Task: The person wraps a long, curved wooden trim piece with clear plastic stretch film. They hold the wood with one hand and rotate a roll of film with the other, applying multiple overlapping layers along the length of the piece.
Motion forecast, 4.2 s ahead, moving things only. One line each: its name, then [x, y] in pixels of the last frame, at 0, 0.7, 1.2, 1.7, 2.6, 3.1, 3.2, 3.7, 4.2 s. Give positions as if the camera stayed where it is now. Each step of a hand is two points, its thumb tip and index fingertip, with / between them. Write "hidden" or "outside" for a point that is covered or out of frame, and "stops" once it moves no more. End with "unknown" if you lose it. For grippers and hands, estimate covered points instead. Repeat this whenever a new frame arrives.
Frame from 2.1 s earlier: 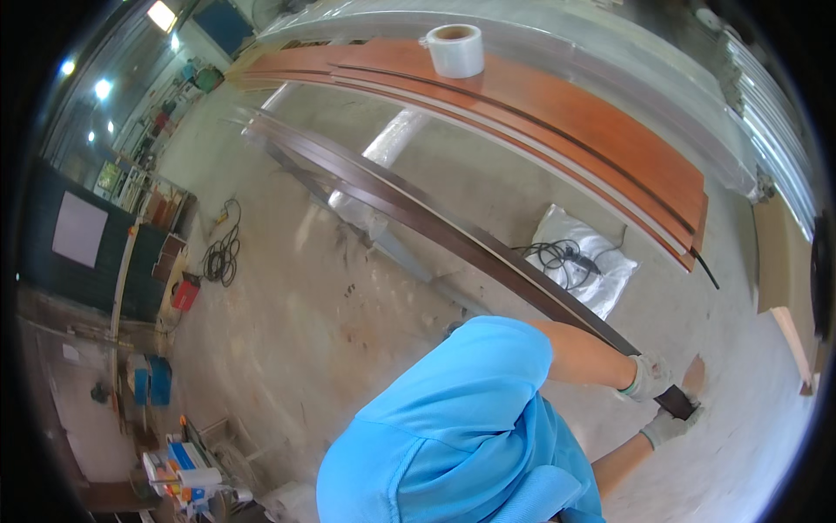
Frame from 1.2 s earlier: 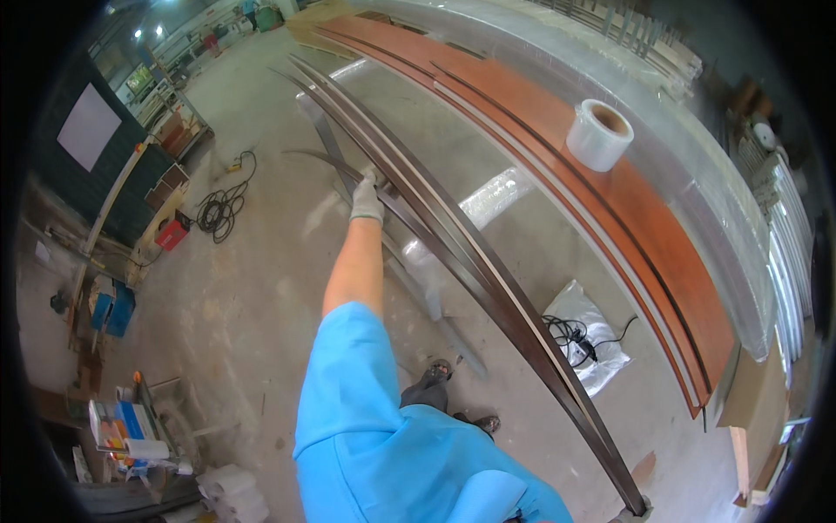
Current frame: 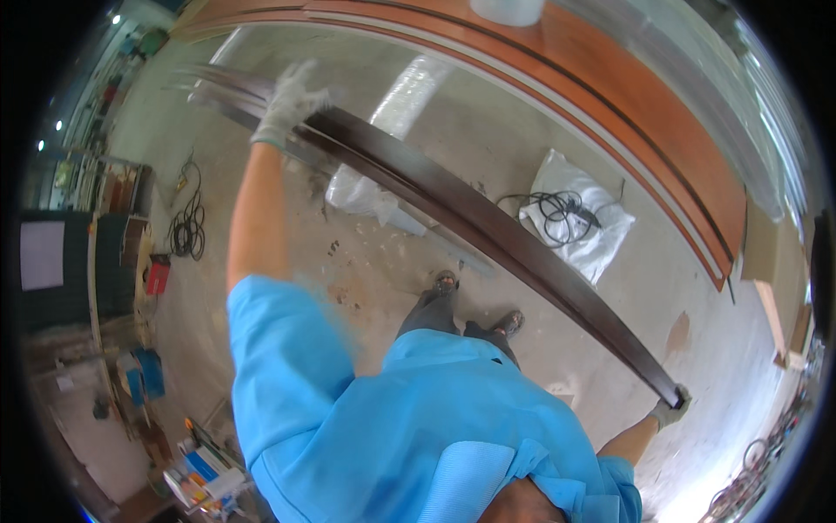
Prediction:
bundle of long dark brown wooden trim strips: [425, 186] [406, 178] [455, 217] [398, 180] [434, 222] [404, 182] [415, 186] [457, 243] [522, 279]
roll of clear stretch film: [507, 8] [507, 8] [507, 8] [507, 8] [507, 8] [507, 8] outside [755, 297] [713, 453]
left hand: [338, 101]/[314, 49] [321, 146]/[340, 125] [312, 129]/[326, 119] [290, 108]/[298, 103] [607, 362]/[611, 356] [640, 377]/[645, 370] [647, 378]/[650, 372] [611, 372]/[615, 359] [594, 372]/[606, 360]
right hand: [688, 398]/[686, 393] [693, 398]/[688, 395] [689, 403]/[686, 396] [661, 393]/[660, 387] [679, 411]/[678, 399] outside outside [757, 346]/[771, 330] [740, 476]/[745, 478]

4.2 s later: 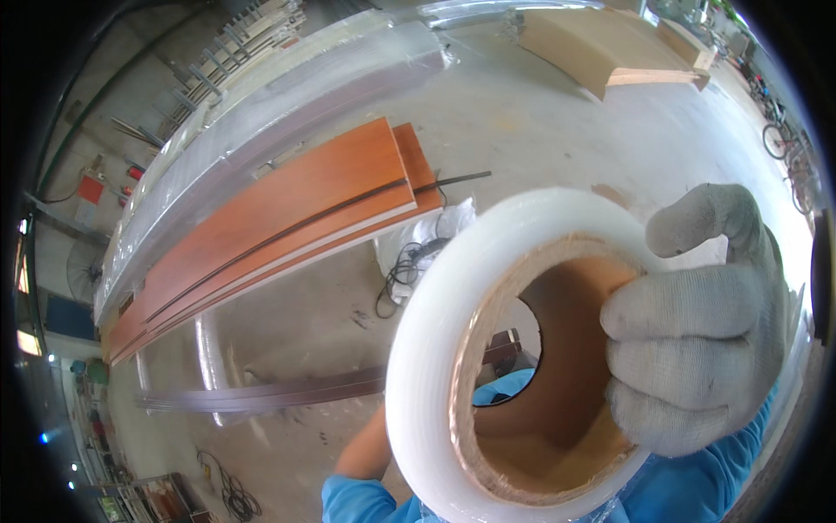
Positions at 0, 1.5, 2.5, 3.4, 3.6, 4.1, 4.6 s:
bundle of long dark brown wooden trim strips: [294, 391] [347, 390] [328, 331] [336, 380] [332, 375] [333, 387] [326, 388]
roll of clear stretch film: [529, 360] [504, 314] [494, 324] [497, 284] [499, 304] [516, 314] [502, 393]
left hand: [456, 377]/[458, 357] [437, 399]/[449, 371] [434, 342]/[458, 312] [442, 369]/[462, 345] [437, 359]/[456, 333] [445, 373]/[464, 349] [438, 375]/[455, 354]
right hand: [652, 308]/[656, 306] [534, 347]/[518, 324] [519, 368]/[517, 355] [549, 261]/[506, 262] [557, 283]/[505, 296] [551, 335]/[522, 305] [541, 358]/[503, 358]

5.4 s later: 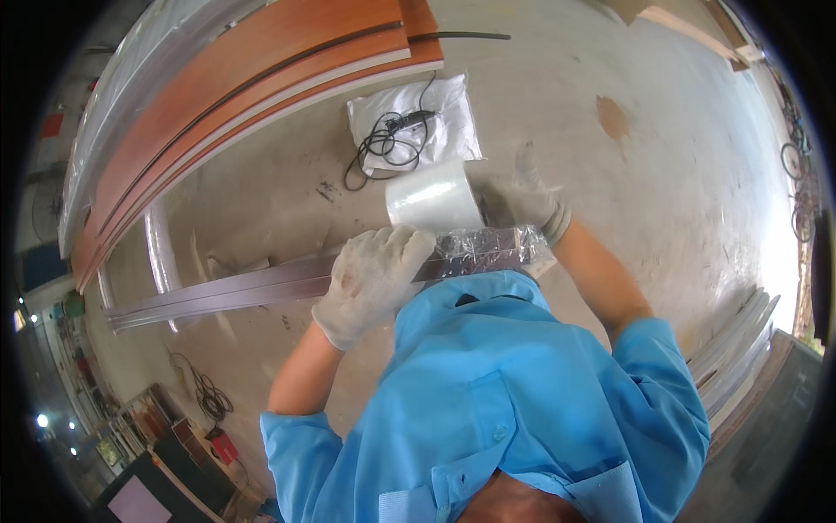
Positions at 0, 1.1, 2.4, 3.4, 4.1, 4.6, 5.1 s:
bundle of long dark brown wooden trim strips: [281, 282] [273, 292] [243, 303] [243, 297] [255, 308] [235, 252] [248, 308]
roll of clear stretch film: [432, 200] [478, 138] [414, 199] [415, 222] [356, 198] [405, 304] [352, 165]
left hand: [425, 268]/[419, 248] [355, 284]/[356, 260] [330, 284]/[326, 265] [336, 282]/[332, 256] [358, 300]/[352, 278] [342, 222]/[339, 196] [323, 304]/[324, 280]
right hand: [506, 149]/[453, 180] [576, 121]/[487, 125] [493, 133]/[413, 184] [453, 207]/[419, 207] [426, 123]/[362, 184] [431, 296]/[413, 269] [429, 90]/[356, 150]

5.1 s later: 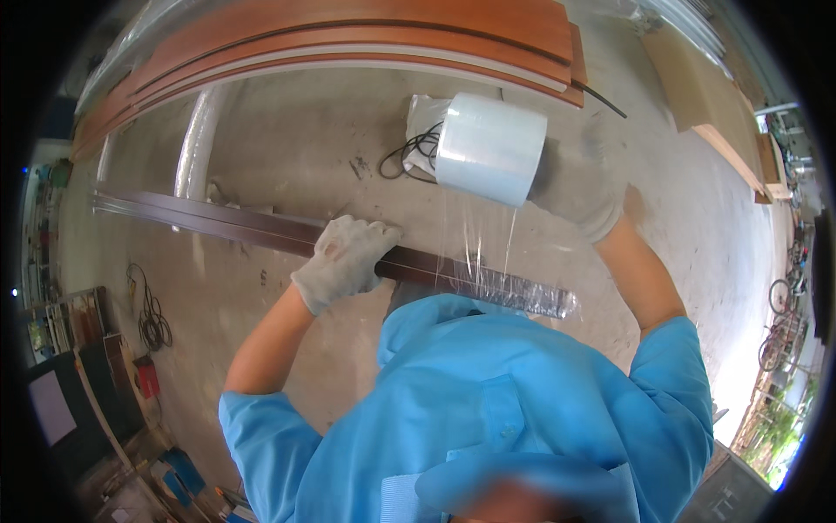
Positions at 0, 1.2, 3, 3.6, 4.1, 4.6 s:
bundle of long dark brown wooden trim strips: [290, 235] [261, 229] [265, 189] [243, 205] [222, 206] [268, 208]
roll of clear stretch film: [491, 149] [452, 214] [399, 276] [404, 161] [375, 201] [379, 262]
left hand: [375, 265]/[390, 240] [361, 265]/[371, 235] [365, 212]/[380, 186] [304, 222]/[310, 203] [297, 226]/[295, 205] [391, 294]/[371, 268]
right hand: [589, 130]/[497, 138] [548, 164]/[446, 200] [457, 301]/[409, 259] [549, 130]/[425, 145] [428, 144]/[381, 191] [410, 203]/[400, 220]

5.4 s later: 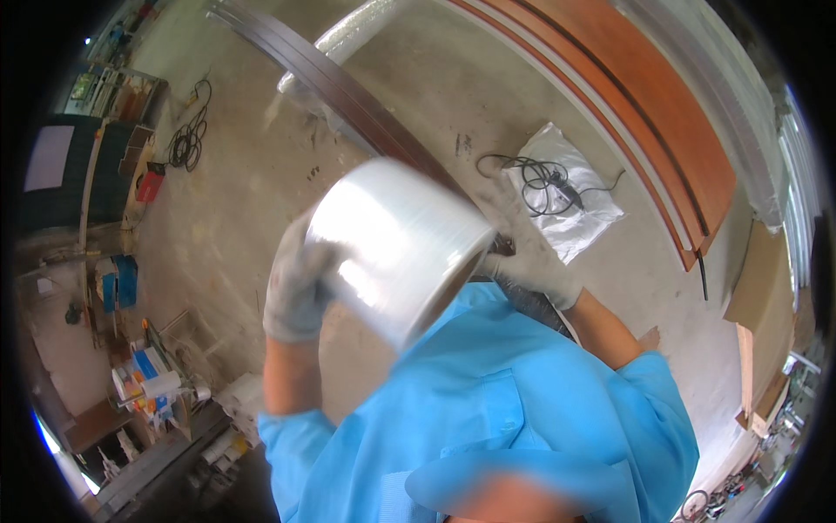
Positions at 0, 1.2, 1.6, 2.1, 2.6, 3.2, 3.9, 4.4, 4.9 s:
bundle of long dark brown wooden trim strips: [366, 118] [415, 132] [415, 132] [415, 132] [415, 132] [415, 132] [369, 115] [398, 102] [398, 102]
roll of clear stretch film: [398, 251] [525, 173] [505, 167] [485, 216] [408, 273] [482, 226] [536, 182] [480, 209] [437, 255]
left hand: [330, 243]/[362, 201] [517, 202]/[501, 137] [481, 140]/[493, 138] [417, 269]/[426, 244] [397, 304]/[399, 250] [381, 128]/[393, 123] [403, 128]/[420, 140] [460, 236]/[448, 192] [429, 182]/[431, 163]
right hand: [481, 272]/[488, 191] [532, 196]/[541, 169] [551, 190]/[575, 154] [510, 228]/[510, 209] [476, 251]/[470, 224] [493, 224]/[487, 197] [514, 171]/[499, 159] [470, 237]/[457, 223] [491, 266]/[446, 223]

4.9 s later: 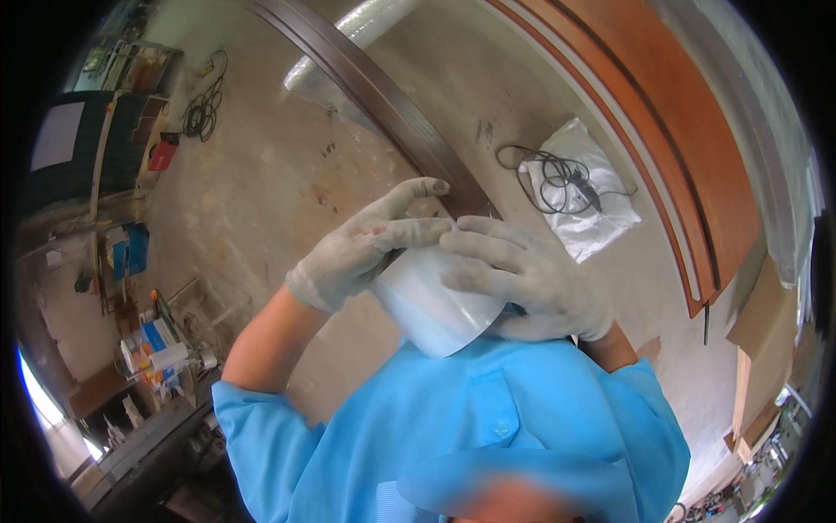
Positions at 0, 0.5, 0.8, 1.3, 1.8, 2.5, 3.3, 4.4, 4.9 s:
bundle of long dark brown wooden trim strips: [405, 127] [377, 117] [350, 84] [310, 26] [304, 5] [341, 34] [405, 113] [409, 154] [394, 146]
roll of clear stretch film: [438, 295] [525, 209] [531, 205] [562, 259] [573, 273] [570, 274] [526, 251] [435, 269] [424, 282]
left hand: [436, 223]/[443, 187] [363, 121]/[412, 82] [318, 33]/[302, 13] [249, 5]/outside outside outside [432, 124]/[460, 134] [415, 296]/[427, 259] [399, 285]/[420, 243]
right hand: [492, 306]/[449, 269] [514, 204]/[508, 181] [513, 197]/[508, 181] [529, 172]/[528, 164] [533, 157]/[532, 155] [562, 199]/[555, 194] [557, 205]/[540, 189] [462, 252]/[455, 224] [481, 239]/[476, 185]

